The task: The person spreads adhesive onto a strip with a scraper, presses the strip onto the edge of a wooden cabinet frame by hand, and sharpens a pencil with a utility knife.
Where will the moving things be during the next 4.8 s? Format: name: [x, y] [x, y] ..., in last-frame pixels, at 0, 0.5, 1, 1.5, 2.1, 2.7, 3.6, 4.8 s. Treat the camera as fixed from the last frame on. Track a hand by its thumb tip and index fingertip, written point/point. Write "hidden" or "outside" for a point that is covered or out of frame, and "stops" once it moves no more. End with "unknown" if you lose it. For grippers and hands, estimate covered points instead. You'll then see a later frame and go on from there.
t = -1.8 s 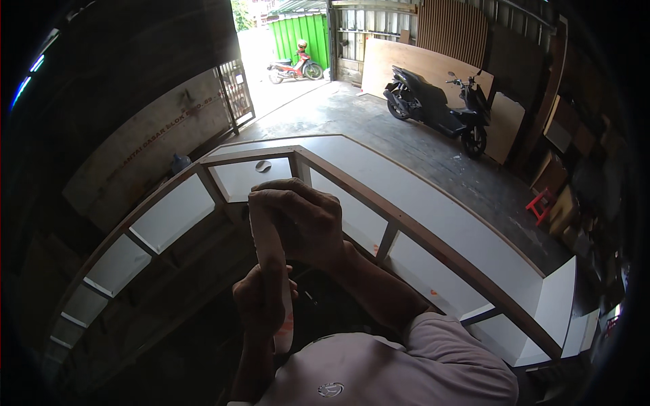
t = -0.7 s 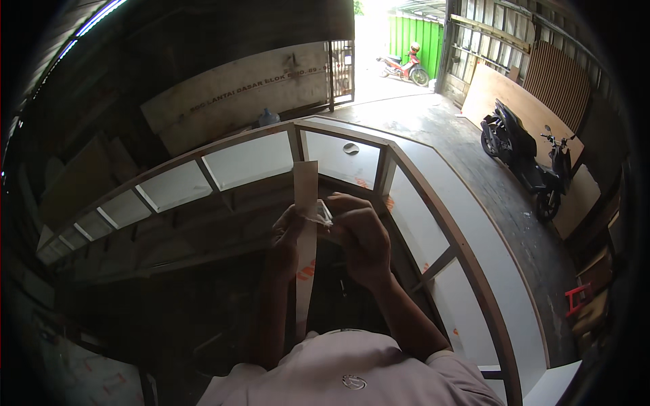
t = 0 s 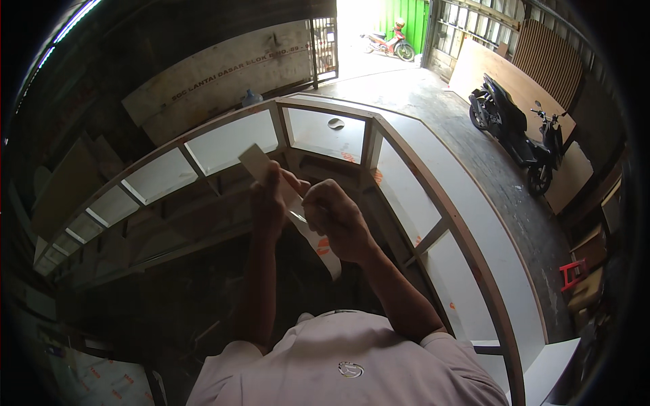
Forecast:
long laminate strip with orange print: [305, 225] [270, 195] [211, 214] [229, 202] [266, 158] [349, 94] [357, 96] [359, 107]
clear protective film: [299, 215] [420, 310] hidden hidden hidden hidden hidden hidden
left hand: [266, 161]/[289, 181] [136, 149]/[154, 154] [131, 126]/[156, 135] [118, 119]/[149, 120] [155, 94]/[173, 93] [255, 56]/[252, 52] [290, 87]/[292, 87] [298, 102]/[304, 101]
right hand: [312, 209]/[312, 207] [437, 295]/[439, 298] [402, 335]/[405, 329] [329, 252]/[339, 225] [324, 204]/[327, 200] [356, 118]/[361, 115] [397, 115]/[400, 116] [400, 122]/[403, 122]

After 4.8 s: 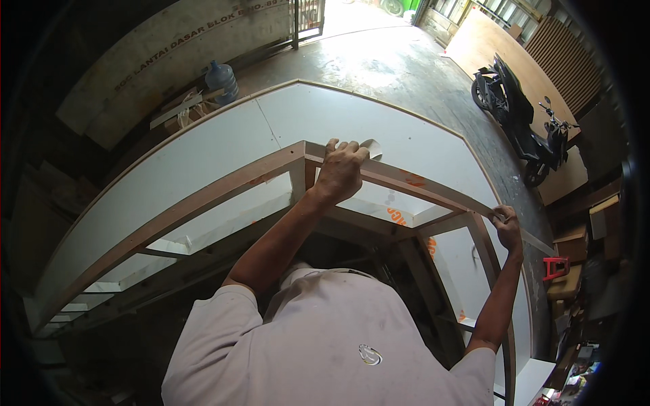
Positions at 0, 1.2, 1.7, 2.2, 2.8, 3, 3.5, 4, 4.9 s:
long laminate strip with orange print: [457, 196] [448, 197] [448, 201] [443, 198] [441, 197] [439, 198] [434, 197] [444, 196] [434, 182]
left hand: [354, 162]/[363, 158] [356, 167]/[364, 165] [355, 165]/[359, 164] [352, 165]/[357, 162] [347, 167]/[358, 163] [344, 168]/[355, 162] [396, 186]/[399, 172] [459, 206]/[459, 201] [458, 207]/[463, 192]
right hand: [493, 217]/[494, 213] [492, 221]/[492, 210] [485, 219]/[484, 215] [481, 217]/[478, 209] [479, 215]/[477, 206] [478, 215]/[477, 208] [479, 216]/[474, 212] [472, 213]/[472, 208] [510, 297]/[520, 293]

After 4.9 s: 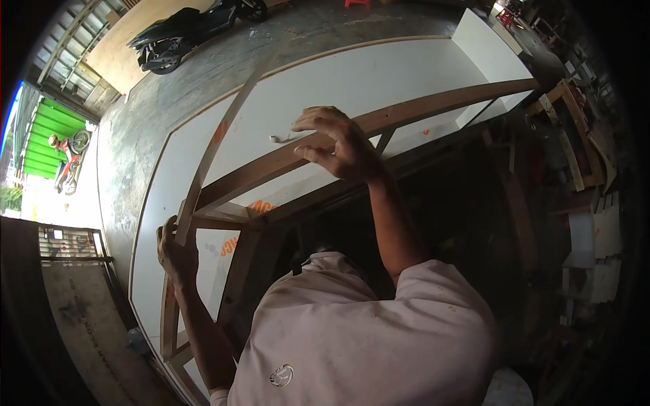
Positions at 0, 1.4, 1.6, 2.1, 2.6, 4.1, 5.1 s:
long laminate strip with orange print: [186, 218] [166, 187] [166, 187] [166, 187] [166, 187] hidden hidden
left hand: [190, 227]/[175, 217] [323, 308]/[317, 299] [313, 311]/[306, 307] [348, 322]/[337, 323] [381, 279]/[375, 278] [366, 195]/[365, 194] [371, 176]/[366, 172]
right hand: [304, 152]/[300, 130] [375, 358]/[377, 357] [386, 363]/[385, 361] [413, 373]/[414, 373] [416, 343]/[415, 344] [405, 225]/[404, 221] [395, 226]/[393, 221]

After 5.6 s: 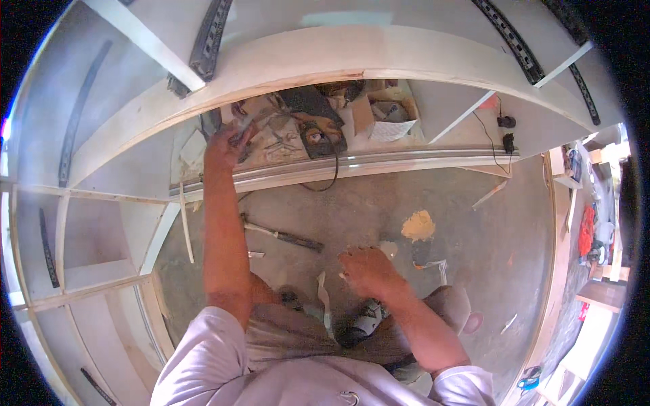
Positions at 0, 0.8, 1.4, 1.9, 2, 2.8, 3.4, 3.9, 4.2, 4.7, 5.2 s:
metal try square with red handle: [245, 126] [219, 135] stops
black and orange corded power tool: [317, 127] [299, 125] [254, 140] stops
small open cardboard box: [388, 117] [388, 117] [388, 117] [388, 117] [388, 117] [367, 118] [309, 112] [305, 120] stops
left hand: [240, 126]/[240, 124] [314, 160]/[306, 138] [248, 179]/[247, 155] [347, 157]/[344, 132] [368, 147]/[366, 123] [375, 145]/[371, 125] [294, 134]/[294, 124] [303, 157]/[295, 135] [333, 251]/[329, 219] [336, 231]/[332, 214] [340, 227]/[338, 215]
right hand: [344, 276]/[346, 262] [333, 270]/[334, 260] [340, 269]/[343, 257] [335, 268]/[334, 258] [333, 268]/[332, 258] [328, 267]/[327, 258] [337, 265]/[337, 256] [334, 257]/[332, 247] [346, 253]/[344, 238] [343, 258]/[342, 244] [343, 263]/[342, 249]

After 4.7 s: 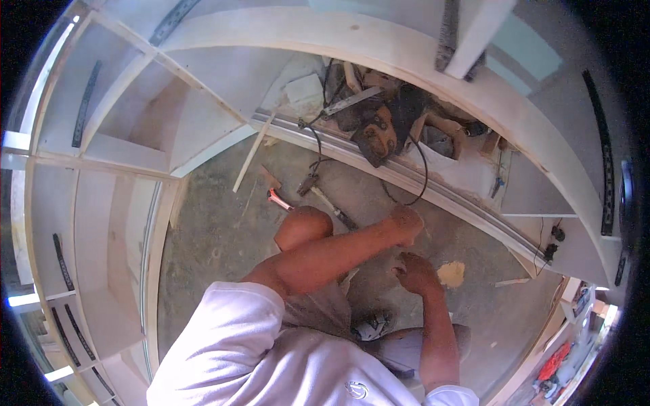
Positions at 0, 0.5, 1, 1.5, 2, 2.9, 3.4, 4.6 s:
metal try square with red handle: [353, 99] [353, 99] [353, 99] [353, 99] [353, 99] [366, 83] [268, 132] [369, 247]
left hand: [404, 245]/[408, 229] [410, 244]/[413, 233] [396, 240]/[398, 228] [389, 245]/[393, 230] [407, 217]/[403, 199] [358, 85]/[356, 74] [246, 126]/[245, 117] [384, 217]/[381, 194]
right hand: [396, 271]/[401, 258] [392, 275]/[396, 262] [385, 270]/[391, 257] [380, 273]/[386, 259] [382, 271]/[389, 261] [381, 272]/[384, 263] [381, 254]/[381, 245] [390, 268]/[394, 263]

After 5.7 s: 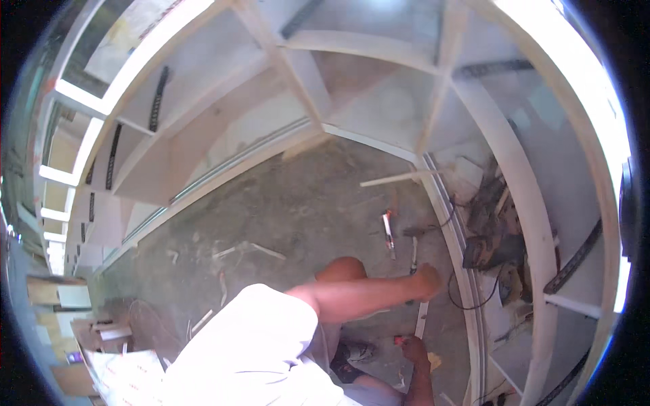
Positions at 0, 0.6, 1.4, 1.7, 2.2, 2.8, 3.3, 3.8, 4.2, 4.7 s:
metal try square with red handle: [421, 320] [418, 297] [418, 297] [418, 297] [418, 297] [418, 297] hidden hidden hidden hidden
red and white utility knife: [388, 231] [388, 231] [388, 231] [388, 231] [393, 227] [399, 221] [330, 239] hidden hidden hidden
short dark pencil: hidden [282, 329] [235, 355] [231, 332] [289, 394] [285, 388] [281, 384] hidden hidden hidden
left hand: [416, 292]/[419, 287] [286, 342]/[290, 325] [243, 357]/[242, 359] [237, 335]/[238, 339] [293, 386]/[266, 384] [282, 387]/[254, 391] [297, 374]/[275, 377] unknown
right hand: [399, 341]/[402, 337] [418, 387]/[424, 380] [417, 402]/[423, 393] [409, 376]/[419, 367] [393, 264]/[401, 258] [394, 223]/[397, 212] [333, 243]/[336, 233] [230, 177]/[238, 162] [165, 214]/[173, 202] [137, 199]/[140, 195]

